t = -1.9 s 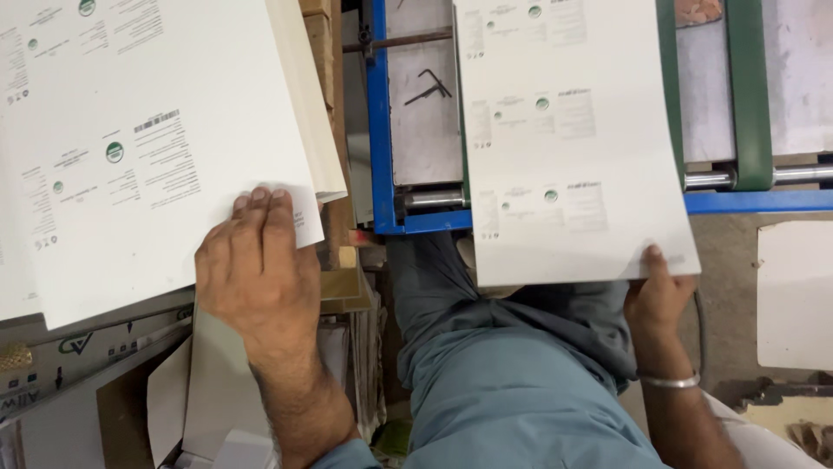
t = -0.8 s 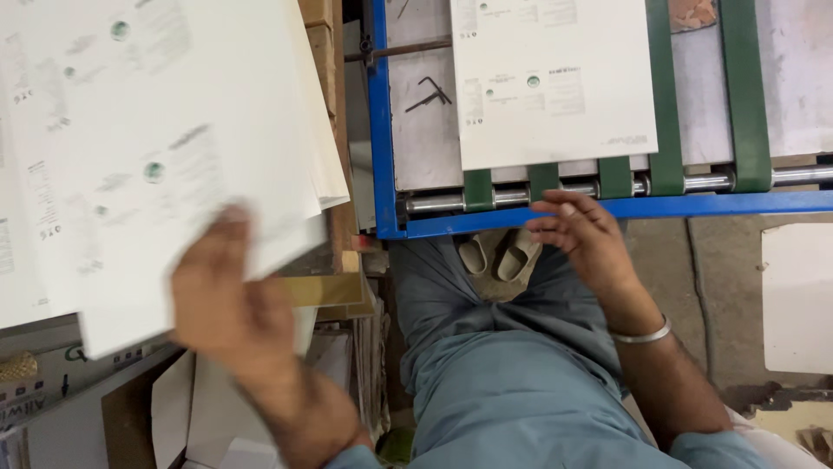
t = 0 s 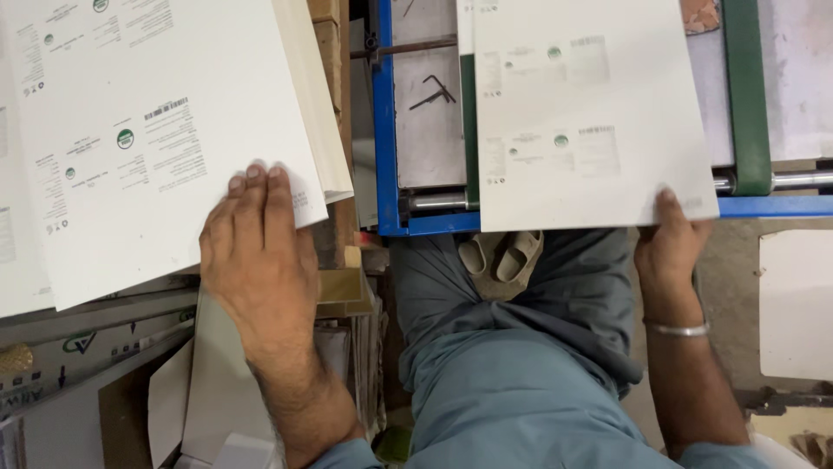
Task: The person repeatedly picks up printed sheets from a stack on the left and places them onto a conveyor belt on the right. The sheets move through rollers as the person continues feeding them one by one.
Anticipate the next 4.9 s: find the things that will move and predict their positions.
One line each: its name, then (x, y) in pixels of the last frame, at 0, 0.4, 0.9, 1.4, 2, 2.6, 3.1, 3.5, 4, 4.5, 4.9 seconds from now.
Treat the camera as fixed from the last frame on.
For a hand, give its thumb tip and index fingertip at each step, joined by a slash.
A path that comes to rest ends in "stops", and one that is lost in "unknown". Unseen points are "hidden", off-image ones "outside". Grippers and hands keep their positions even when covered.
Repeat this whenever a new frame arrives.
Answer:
white printed sheet: (590, 104) (577, 138) (575, 116) (557, 68) (557, 68) hidden hidden hidden hidden hidden hidden
white printed sheet: (163, 128) (173, 125) (174, 133) (138, 151) (382, 153) (583, 133) (573, 114) (551, 74) (551, 74) hidden hidden
white printed sheet: hidden hidden hidden (270, 182) (270, 182) (174, 127) (176, 133) (149, 136) (85, 151) (483, 105) (570, 115)
white printed sheet: hidden hidden hidden hidden hidden hidden hidden (299, 186) (299, 186) (299, 186) (154, 148)
left hand: (294, 209)/(277, 173) (272, 211)/(277, 202) (281, 211)/(282, 199) (218, 224)/(208, 192) (423, 286)/(378, 227) (272, 223)/(277, 206) (275, 229)/(278, 217) (242, 239)/(229, 209) (105, 266)/(122, 250) (413, 275)/(373, 233) (279, 229)/(272, 208)
right hand: (662, 193)/(679, 172) (645, 273)/(650, 261) (639, 207)/(647, 192) (593, 209)/(574, 199) (595, 181)/(588, 165) (681, 256)/(683, 244) (661, 209)/(660, 196) (600, 210)/(584, 203) (525, 224)/(499, 208) (601, 153)/(600, 132) (658, 219)/(666, 203)

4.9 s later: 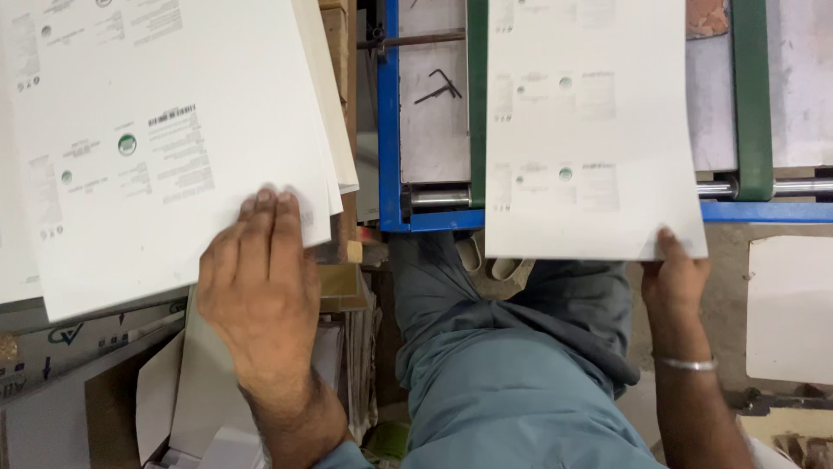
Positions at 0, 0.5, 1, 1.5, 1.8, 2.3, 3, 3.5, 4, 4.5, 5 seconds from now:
white printed sheet: (590, 124) (579, 114) (581, 66) (581, 66) hidden hidden hidden hidden hidden hidden hidden
white printed sheet: (167, 137) (181, 148) (142, 145) (352, 150) (534, 118) (580, 149) (571, 90) (574, 68) hidden hidden hidden
white printed sheet: hidden hidden (298, 161) (298, 161) (160, 142) (182, 122) (151, 149) (336, 157) (562, 104) (574, 137) (578, 107)
white printed sheet: hidden hidden hidden hidden hidden hidden hidden (91, 175) (159, 139) (179, 135) (189, 139)
left hand: (289, 225)/(283, 204) (300, 221)/(288, 207) (235, 238)/(230, 197) (501, 302)/(477, 238) (293, 218)/(276, 179) (304, 243)/(283, 203) (256, 247)/(251, 214) (500, 276)/(496, 224) (287, 245)/(267, 207) (304, 244)/(293, 207) (312, 212)/(305, 208)
right hand: (665, 231)/(673, 215) (653, 205)/(662, 187) (610, 202)/(591, 193) (539, 219)/(519, 201) (642, 181)/(651, 161) (666, 274)/(670, 260) (623, 189)/(610, 186) (533, 270)/(498, 216) (664, 178)/(673, 158) (667, 260)/(668, 248) (660, 196)/(664, 183)

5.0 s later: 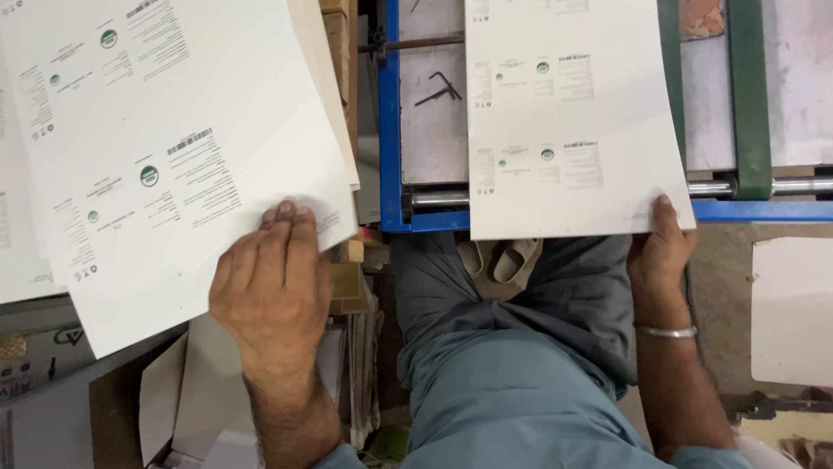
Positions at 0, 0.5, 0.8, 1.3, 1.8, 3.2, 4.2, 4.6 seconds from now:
white printed sheet: (575, 111) (557, 77) (557, 77) hidden hidden hidden hidden hidden
white printed sheet: (185, 150) (150, 172) (351, 165) (577, 111) (566, 147) (554, 51) hidden hidden
white printed sheet: hidden (300, 164) (300, 164) (149, 132) (173, 133) (245, 153) (578, 133) (579, 103)
white printed sheet: hidden hidden hidden hidden hidden (72, 210) (165, 129) (177, 141)
left hand: (310, 220)/(302, 216) (245, 257)/(233, 220) (517, 304)/(494, 237) (276, 197)/(236, 151) (272, 219)/(265, 202) (349, 258)/(339, 225) (295, 204)/(287, 191) (304, 210)/(300, 216)
right hand: (659, 198)/(663, 185) (565, 211)/(544, 196) (512, 247)/(497, 202) (667, 194)/(680, 174) (645, 275)/(650, 261) (525, 255)/(498, 213) (664, 254)/(667, 241) (659, 181)/(670, 167)

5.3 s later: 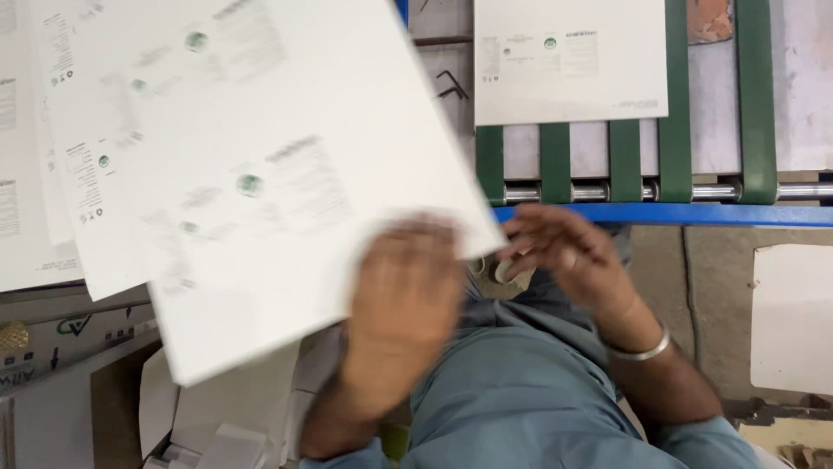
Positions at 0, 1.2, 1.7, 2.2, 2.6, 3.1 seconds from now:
white printed sheet: (286, 156) (572, 132) (575, 86) (564, 35) (564, 35) hidden
white printed sheet: (98, 208) (193, 92) (195, 95) (181, 116) (118, 102) (528, 96)
left hand: (439, 271)/(436, 233) (281, 182)/(283, 182) (288, 186)/(284, 185) (315, 246)/(284, 200) (169, 187)/(184, 200) (375, 242)/(334, 205)
right hand: (565, 254)/(530, 216) (677, 265)/(680, 249) (668, 160)/(676, 144) (607, 166)/(591, 161) (579, 185)/(559, 168) (629, 152)/(641, 125)

